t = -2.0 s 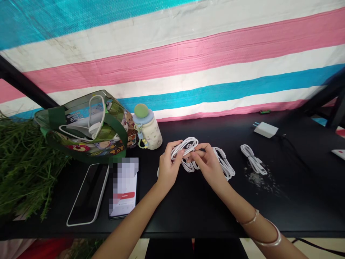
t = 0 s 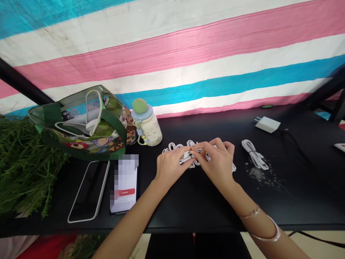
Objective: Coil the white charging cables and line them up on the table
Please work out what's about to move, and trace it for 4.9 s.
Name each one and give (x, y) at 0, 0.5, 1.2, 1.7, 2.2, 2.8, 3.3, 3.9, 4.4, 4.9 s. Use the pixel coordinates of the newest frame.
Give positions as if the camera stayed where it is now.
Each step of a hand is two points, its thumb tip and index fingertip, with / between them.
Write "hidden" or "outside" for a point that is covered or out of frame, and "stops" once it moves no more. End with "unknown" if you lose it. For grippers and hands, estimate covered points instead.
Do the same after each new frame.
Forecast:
right hand: (193, 145)/(192, 151) (192, 146)/(191, 150) (192, 148)/(186, 149) (193, 146)/(192, 149) (192, 147)/(188, 151) (193, 148)/(192, 153) (192, 150)/(191, 154) stops

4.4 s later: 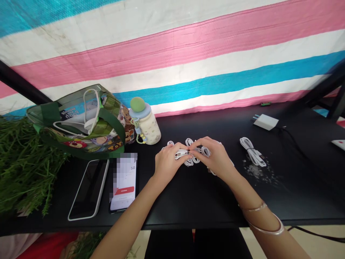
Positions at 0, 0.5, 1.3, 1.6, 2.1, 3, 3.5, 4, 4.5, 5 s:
white charging cable: (190, 152) (190, 152) (188, 151) (185, 150) (184, 149) (194, 145) (240, 136) (237, 147) (234, 147) (230, 145)
left hand: (188, 154)/(187, 151) (188, 154)/(188, 152) (181, 148)/(185, 148) (179, 145)/(184, 148) (178, 144)/(182, 148) (185, 149)/(189, 142) (190, 156)/(198, 152) (203, 169)/(212, 171) (213, 182)/(216, 171) (211, 174)/(212, 173)
right hand: (190, 149)/(188, 153) (190, 150)/(188, 153) (190, 147)/(189, 151) (187, 150)/(186, 151) (186, 151)/(180, 152) (202, 137)/(199, 137) (248, 126)/(243, 127) (224, 130)/(221, 133) (219, 148)/(218, 149) (218, 141)/(219, 145)

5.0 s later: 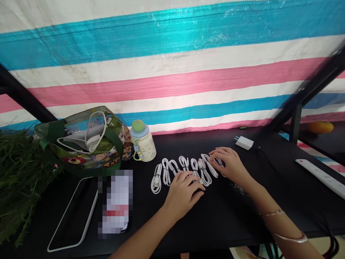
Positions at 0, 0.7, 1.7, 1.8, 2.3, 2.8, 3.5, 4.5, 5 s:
white charging cable: (195, 169) (185, 159) (185, 161) (187, 161) (187, 161) (185, 162) (185, 162) (190, 166) (200, 179)
left hand: (203, 190)/(204, 190) (187, 163)/(188, 156) (188, 169)/(185, 157) (190, 171)/(186, 158) (186, 168)/(188, 160) (183, 167)/(186, 161) (181, 165)/(187, 158) (188, 164)/(192, 160) (190, 176)/(203, 172)
right hand: (208, 159)/(209, 163) (187, 156)/(185, 159) (189, 161)/(187, 162) (189, 161)/(187, 163) (189, 161)/(188, 165) (185, 166)/(188, 165) (188, 164)/(188, 167) (194, 153)/(197, 155) (202, 147)/(203, 150)

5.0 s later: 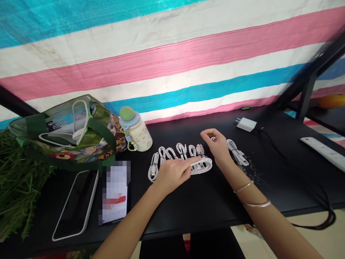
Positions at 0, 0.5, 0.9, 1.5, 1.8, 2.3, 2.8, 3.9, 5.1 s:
white charging cable: (197, 166) (196, 164) (178, 149) (176, 147) (179, 149) (181, 148) (180, 148) (175, 147) (179, 153)
left hand: (187, 164)/(200, 158) (185, 161)/(198, 156) (172, 149)/(177, 141) (171, 145)/(174, 140) (177, 148)/(181, 144) (178, 151)/(178, 149) (178, 150)/(180, 152) (170, 143)/(168, 143) (186, 153)/(187, 152)
right hand: (199, 133)/(200, 136) (199, 137)/(195, 137) (194, 134)/(189, 136) (184, 151)/(178, 147) (183, 148)/(182, 152) (180, 151)/(182, 152) (181, 153)/(181, 156) (197, 140)/(194, 146) (179, 157)/(181, 160)

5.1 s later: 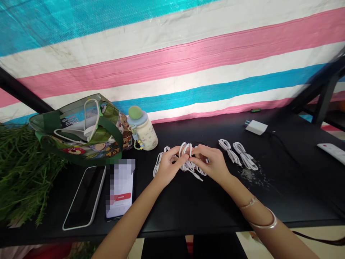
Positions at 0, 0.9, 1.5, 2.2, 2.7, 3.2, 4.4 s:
white charging cable: (185, 153) (174, 150) (174, 145) (180, 146) (180, 145) (178, 143) (176, 145)
left hand: (193, 153)/(193, 153) (174, 141)/(174, 139) (178, 143)/(176, 139) (182, 146)/(183, 143) (175, 142)/(175, 140) (170, 140)/(170, 138) (177, 142)/(176, 139)
right hand: (185, 157)/(187, 160) (183, 158)/(188, 164) (187, 152)/(191, 153) (184, 154)/(181, 148) (190, 147)/(187, 141) (191, 146)/(187, 140) (187, 151)/(178, 146)

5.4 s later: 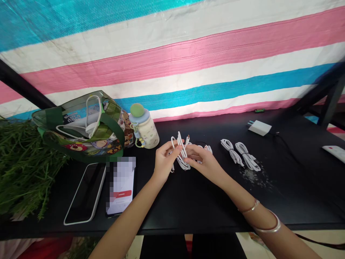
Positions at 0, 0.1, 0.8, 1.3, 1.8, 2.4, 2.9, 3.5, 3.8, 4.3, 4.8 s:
white charging cable: (181, 147) (181, 146) (185, 145) (192, 142) (194, 140) (189, 140) (190, 142) (194, 142) (192, 145) (192, 144) (195, 149)
left hand: (185, 145)/(184, 142) (186, 145)/(186, 142) (180, 143)/(181, 141) (183, 145)/(182, 138) (183, 146)/(182, 143) (185, 148)/(182, 152) (189, 150)/(186, 155) (180, 146)/(178, 150) (185, 149)/(183, 154) (189, 151)/(187, 155) (189, 153)/(185, 156)
right hand: (182, 159)/(177, 149) (182, 159)/(178, 150) (188, 150)/(189, 146) (196, 143)/(194, 140) (203, 139)/(198, 134) (196, 144)/(189, 142) (190, 151)/(189, 151) (195, 144)/(194, 147) (192, 150)/(190, 152) (191, 151)/(181, 147) (184, 159)/(185, 151)

